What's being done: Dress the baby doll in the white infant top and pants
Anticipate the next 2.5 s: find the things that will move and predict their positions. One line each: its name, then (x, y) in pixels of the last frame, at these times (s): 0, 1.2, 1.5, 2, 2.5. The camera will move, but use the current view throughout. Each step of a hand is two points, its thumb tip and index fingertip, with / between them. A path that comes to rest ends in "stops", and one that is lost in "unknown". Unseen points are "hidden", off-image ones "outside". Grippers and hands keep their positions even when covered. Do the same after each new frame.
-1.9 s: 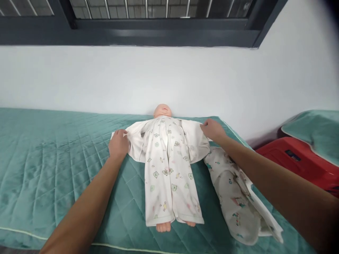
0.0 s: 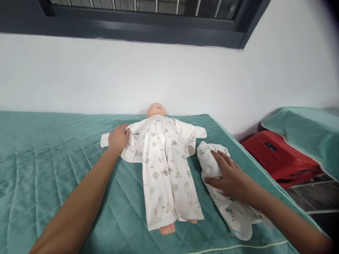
white infant top with green bear print: (158, 135) (157, 135) (140, 144) stops
white baby garment with teal print: (229, 190) (252, 191) (231, 144) stops
baby doll: (163, 150) (163, 150) (163, 150) (166, 150) (173, 146)
right hand: (206, 175)/(211, 150) (216, 158)/(214, 143) (142, 130)/(138, 123) (134, 131)/(131, 127) (146, 121)/(142, 121)

